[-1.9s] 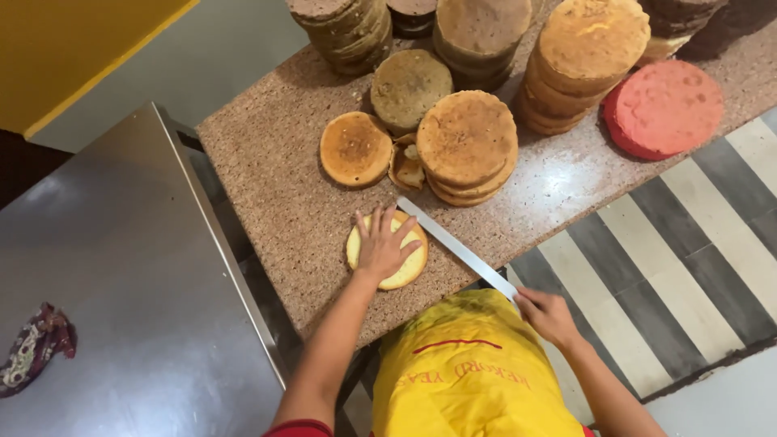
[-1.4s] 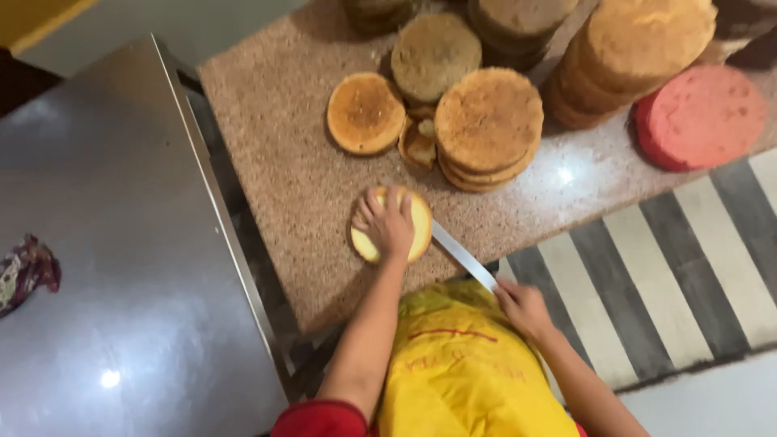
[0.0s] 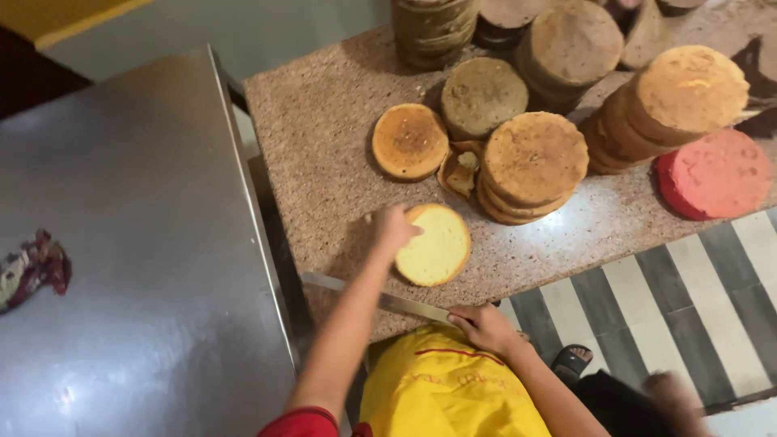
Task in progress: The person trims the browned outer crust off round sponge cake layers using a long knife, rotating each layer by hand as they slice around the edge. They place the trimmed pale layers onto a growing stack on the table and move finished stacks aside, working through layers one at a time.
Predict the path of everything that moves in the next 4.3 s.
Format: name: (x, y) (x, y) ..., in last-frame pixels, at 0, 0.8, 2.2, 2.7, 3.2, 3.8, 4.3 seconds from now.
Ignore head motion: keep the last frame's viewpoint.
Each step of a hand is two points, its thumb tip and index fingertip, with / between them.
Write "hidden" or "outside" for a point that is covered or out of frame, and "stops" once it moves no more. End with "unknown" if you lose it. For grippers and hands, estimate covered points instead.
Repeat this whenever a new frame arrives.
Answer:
long knife: (398, 303) (483, 275) (386, 245) (451, 274) (515, 308) (509, 288) (519, 274)
round vanilla sponge cake: (431, 245) (417, 245) (429, 228) (428, 217) (428, 217) (426, 229) (431, 236)
thin pale sponge slice: (431, 243) (384, 88) (384, 88) (386, 87) (415, 144) hidden hidden
left hand: (421, 235)/(402, 206) (441, 230)/(432, 207) (439, 231)/(420, 208) (373, 95)/(361, 98) (403, 180)/(409, 168) (424, 227)/(393, 210) (415, 233)/(401, 219)
right hand: (453, 319)/(449, 312) (526, 324)/(524, 323) (456, 289)/(453, 286) (503, 329)/(505, 324) (551, 373)/(558, 370) (560, 351)/(550, 347) (569, 322)/(562, 313)

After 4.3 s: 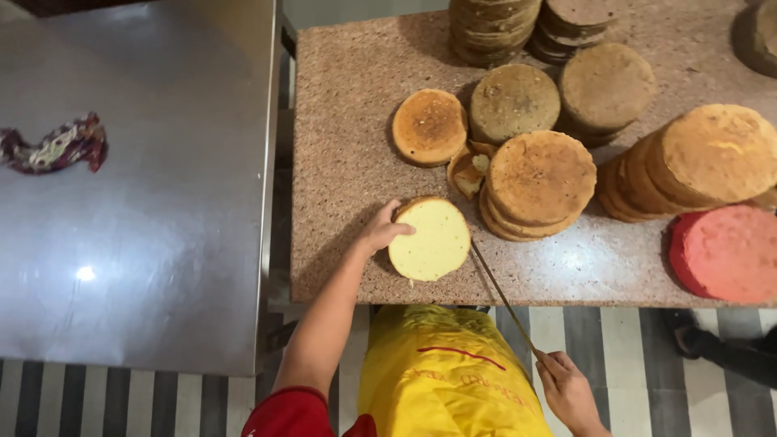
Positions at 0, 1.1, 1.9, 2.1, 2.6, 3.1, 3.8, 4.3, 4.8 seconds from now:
long knife: (507, 303) (387, 151) (457, 267) (462, 252) (454, 219) (462, 279) (396, 233) (451, 246) (445, 243)
round vanilla sponge cake: (429, 239) (291, 70) (321, 54) stops
round vanilla sponge cake: (430, 126) (430, 126) (421, 116) (386, 114) (414, 228) (416, 236) (410, 233) stops
thin brown cake crust: hidden hidden hidden hidden hidden hidden hidden (415, 151) (429, 115)
left hand: (414, 232)/(407, 214) (262, 83)/(269, 71) (413, 111)/(392, 100) (381, 122)/(354, 108) (426, 233)/(410, 196) (441, 243)/(425, 199) (443, 255)/(422, 202) (424, 172)/(416, 136) (431, 217)/(427, 194)
right hand: (540, 367)/(536, 356) (399, 207)/(398, 199) (481, 333)/(486, 317) (482, 314)/(494, 302) (497, 276)/(501, 264) (480, 318)/(482, 307) (438, 293)/(439, 285) (473, 307)/(478, 298) (466, 296)/(466, 291)

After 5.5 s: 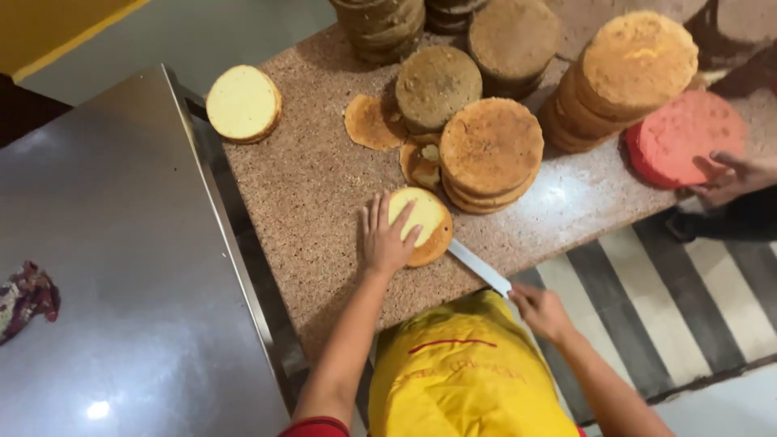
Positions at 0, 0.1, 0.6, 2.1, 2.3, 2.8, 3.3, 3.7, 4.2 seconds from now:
long knife: (476, 265) (453, 255) (393, 243) (463, 244) (453, 253) (442, 255) (419, 256) (425, 269) (519, 274)
thin sponge slice with brown edge: hidden hidden hidden (332, 159) (332, 159) (332, 159) (332, 159) (339, 163) (403, 209)
left hand: (418, 224)/(411, 199) (417, 223)/(406, 200) (418, 213)/(390, 190) (426, 204)/(409, 190) (416, 195)/(392, 185) (427, 215)/(409, 191) (425, 213)/(407, 192) (329, 162)/(288, 148) (417, 235)/(421, 224)
right hand: (501, 283)/(497, 275) (478, 276)/(475, 268) (445, 275)/(442, 269) (494, 277)/(492, 271) (478, 276)/(476, 274) (477, 278)/(476, 271) (457, 288)/(456, 285) (482, 308)/(483, 302) (560, 337)/(565, 327)

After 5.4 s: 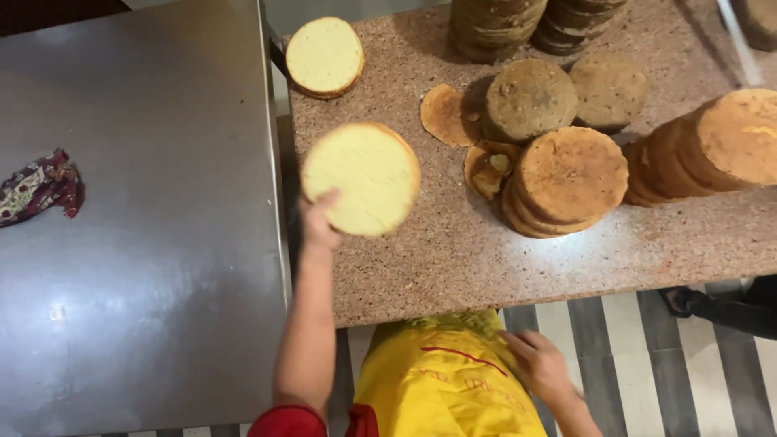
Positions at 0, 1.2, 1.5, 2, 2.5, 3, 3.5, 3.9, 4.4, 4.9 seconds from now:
long knife: hidden (419, 149) (428, 140) (441, 148) (426, 167) (481, 245) (507, 241) (495, 274) (477, 286) (476, 296)
round vanilla sponge cake: (361, 178) (331, 57) (330, 64) (332, 56) stops
round vanilla sponge cake: (573, 175) (573, 175) (573, 175) (573, 175) (573, 175) (581, 207) (469, 253) (466, 250) (469, 247) (464, 252)
left hand: (340, 190)/(326, 166) (316, 65)/(313, 64) (309, 82)/(305, 94) (334, 149)/(333, 143) (444, 179)/(435, 155) (559, 216)/(514, 185) (468, 256)/(448, 217) (497, 269)/(480, 219) (498, 268)/(477, 215) (470, 202)/(457, 168)
right hand: (508, 352)/(503, 331) (440, 201)/(439, 196) (441, 194)/(441, 189) (451, 200)/(448, 195) (447, 211)/(447, 206) (517, 302)/(517, 291) (550, 302)/(553, 290) (526, 315)/(525, 303) (509, 329)/(506, 317) (514, 340)/(512, 325)

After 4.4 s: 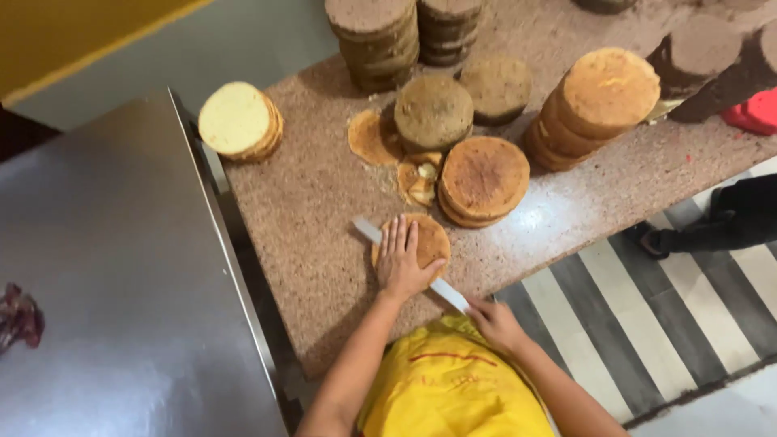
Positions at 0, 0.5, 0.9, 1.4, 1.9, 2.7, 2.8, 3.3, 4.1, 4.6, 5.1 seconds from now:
long knife: (435, 284) (433, 293) (470, 268) (462, 290) (460, 288) (424, 297) (371, 304) (476, 259) (445, 265) (420, 249) (454, 299)
round vanilla sponge cake: (412, 250) (409, 256) (406, 254) (398, 253) (407, 253) (419, 245) (427, 246) (415, 250) (402, 260) (408, 247) (418, 247)
thin brown cake crust: hidden (385, 193) (368, 142) stops
thin sponge slice with brown edge: hidden hidden hidden hidden hidden hidden (427, 244) (326, 211) stops
left hand: (443, 262)/(411, 220) (400, 210)/(381, 183) (440, 248)/(434, 223) (422, 229)/(406, 213) (418, 250)/(406, 226) (423, 237)/(388, 217) (427, 234)/(387, 212) (436, 246)/(428, 211) (429, 238)/(409, 223) (415, 238)/(390, 218) (424, 239)/(406, 219)
right hand: (472, 315)/(468, 305) (476, 323)/(472, 311) (513, 317)/(511, 308) (491, 319)/(486, 309) (478, 307)/(476, 299) (460, 322)/(458, 315) (438, 321)/(435, 312) (518, 305)/(521, 296) (484, 304)/(481, 297) (456, 277)/(455, 273) (476, 319)/(473, 312)

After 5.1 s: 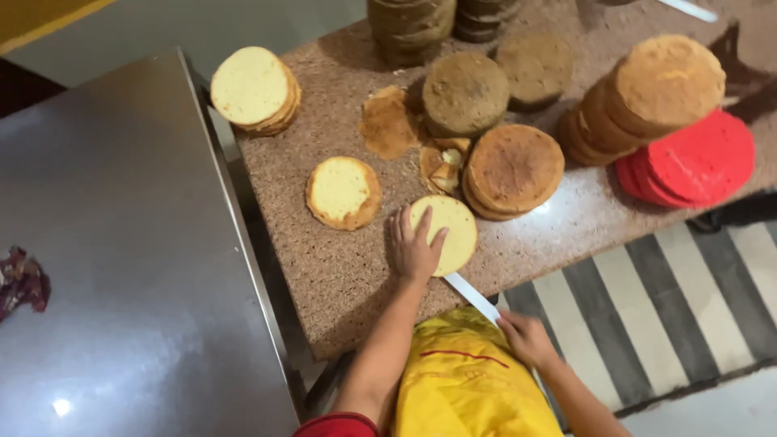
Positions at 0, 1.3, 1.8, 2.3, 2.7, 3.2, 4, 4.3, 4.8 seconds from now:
long knife: (469, 291) (526, 297) (524, 301) (490, 273) (390, 216) (378, 162) (415, 228) (458, 255) (464, 220)
round vanilla sponge cake: (438, 235) (443, 234) (452, 234) (358, 234) (208, 156) (255, 59) (252, 66) stops
thin sponge slice with brown edge: (342, 192) (438, 231) hidden hidden hidden hidden hidden hidden hidden
round dark-topped sponge cake: (515, 168) (515, 168) (515, 168) (515, 168) (515, 168) (515, 168) (521, 160) (509, 203) (427, 254)
left hand: (445, 229)/(427, 205) (472, 261)/(471, 240) (438, 219)/(406, 202) (343, 248)/(335, 227) (198, 185)/(190, 162) (239, 74)/(241, 67) (511, 167)/(471, 152) (488, 210)/(452, 191) (427, 256)/(404, 220)
right hand: (491, 314)/(488, 307) (556, 366)/(564, 354) (566, 362)/(552, 357) (542, 328)/(537, 316) (444, 252)/(436, 239) (415, 206)/(414, 199) (465, 275)/(459, 260) (490, 289)/(493, 271) (513, 270)/(513, 256)

